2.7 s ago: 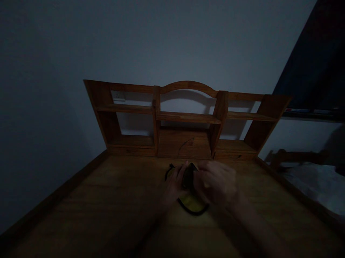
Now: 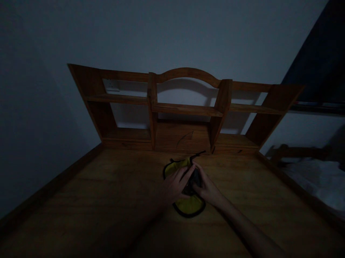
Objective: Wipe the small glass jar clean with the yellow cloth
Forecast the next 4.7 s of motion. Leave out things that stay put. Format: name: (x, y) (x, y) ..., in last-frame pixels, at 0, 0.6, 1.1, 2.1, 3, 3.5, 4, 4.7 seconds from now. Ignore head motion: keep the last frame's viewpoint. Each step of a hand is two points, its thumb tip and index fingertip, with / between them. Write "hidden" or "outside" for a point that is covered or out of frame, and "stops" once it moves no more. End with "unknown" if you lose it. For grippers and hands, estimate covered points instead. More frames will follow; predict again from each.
left hand: (191, 198)/(194, 167) (192, 194)/(191, 169) (192, 193)/(189, 168) (192, 200)/(194, 168) (195, 198)/(195, 167) (191, 188)/(186, 161) (194, 193)/(189, 163) (190, 193)/(188, 162)
right hand: (195, 185)/(193, 163) (193, 184)/(192, 163) (196, 176)/(191, 165) (194, 178)/(191, 168) (196, 178)/(192, 177) (197, 174)/(193, 168) (197, 182)/(195, 159) (198, 175)/(196, 169)

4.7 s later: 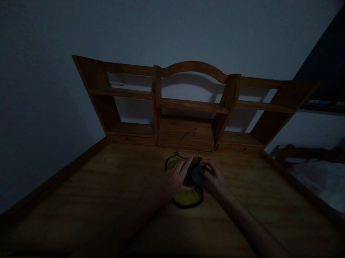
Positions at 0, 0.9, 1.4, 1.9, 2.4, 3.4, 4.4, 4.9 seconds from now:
small glass jar: (190, 176) (192, 178) (192, 178) (195, 180) (195, 180) (195, 180) (194, 179) (195, 177)
yellow cloth with black trim: (187, 188) (187, 190) (187, 191) (189, 190) (192, 193) (193, 192) (188, 191) (193, 190)
left hand: (193, 189)/(192, 158) (194, 191)/(196, 161) (194, 190)/(196, 167) (198, 192)/(199, 165) (198, 191)/(201, 166) (195, 192)/(203, 168) (194, 182)/(201, 166) (198, 186)/(200, 165)
right hand: (202, 171)/(200, 165) (198, 173)/(197, 169) (195, 178)/(193, 168) (199, 173)/(196, 164) (201, 172)/(198, 166) (202, 174)/(197, 170) (199, 174)/(195, 167) (201, 170)/(199, 166)

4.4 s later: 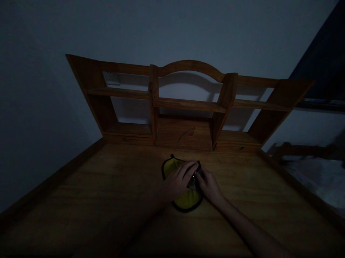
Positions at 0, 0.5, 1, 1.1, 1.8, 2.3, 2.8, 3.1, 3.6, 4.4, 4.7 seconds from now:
yellow cloth with black trim: (185, 191) (191, 189) (188, 190) (187, 190) (195, 189) (188, 188) (194, 192) (192, 190) (188, 187) (187, 188) (190, 188)
left hand: (192, 181)/(198, 166) (195, 186)/(197, 164) (193, 181)/(200, 169) (193, 182)/(200, 169) (197, 187)/(199, 166) (196, 187)/(197, 166) (197, 192)/(198, 167) (195, 189)/(196, 167) (191, 179)/(201, 170) (191, 179)/(200, 171) (194, 182)/(201, 168)

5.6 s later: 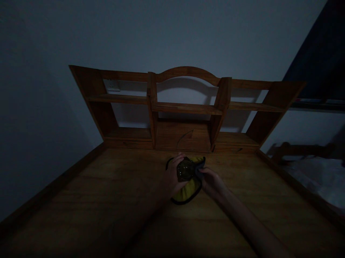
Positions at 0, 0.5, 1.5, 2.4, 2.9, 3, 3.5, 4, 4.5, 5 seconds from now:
small glass jar: (186, 171) (186, 170) (188, 171) (191, 176) (190, 175) (191, 175) (193, 170) (194, 171) (194, 168) (192, 167)
yellow cloth with black trim: (188, 183) (188, 179) (185, 182) (185, 182) (187, 182) (187, 182) (191, 176) (193, 175) (195, 172) (195, 172)
left hand: (190, 178)/(184, 159) (193, 182)/(184, 158) (194, 184)/(186, 159) (195, 188)/(190, 161) (196, 192)/(190, 161) (196, 192)/(190, 160) (194, 183)/(188, 159) (193, 184)/(189, 160) (191, 180)/(189, 160) (190, 178)/(184, 157)

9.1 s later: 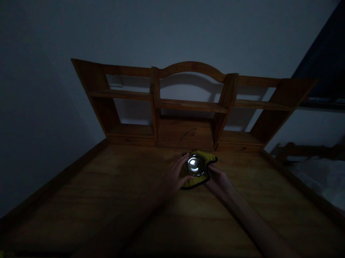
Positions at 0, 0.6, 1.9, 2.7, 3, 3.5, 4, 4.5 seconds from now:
small glass jar: (196, 166) (196, 166) (196, 166) (196, 166) (196, 166) (190, 167) (190, 168) (193, 174)
yellow cloth with black trim: (197, 170) (197, 170) (197, 170) (198, 170) (197, 170) (195, 172) (195, 172) (193, 178)
left hand: (193, 177)/(189, 157) (193, 177)/(189, 157) (193, 177)/(189, 157) (192, 176)/(190, 157) (192, 177)/(190, 157) (193, 177)/(188, 155) (194, 178)/(188, 155) (196, 185)/(195, 161)
right hand: (207, 165)/(205, 159) (207, 166)/(205, 158) (207, 166)/(205, 159) (207, 166)/(204, 159) (207, 166)/(205, 160) (204, 166)/(202, 162) (203, 167)/(201, 163) (205, 167)/(200, 164)

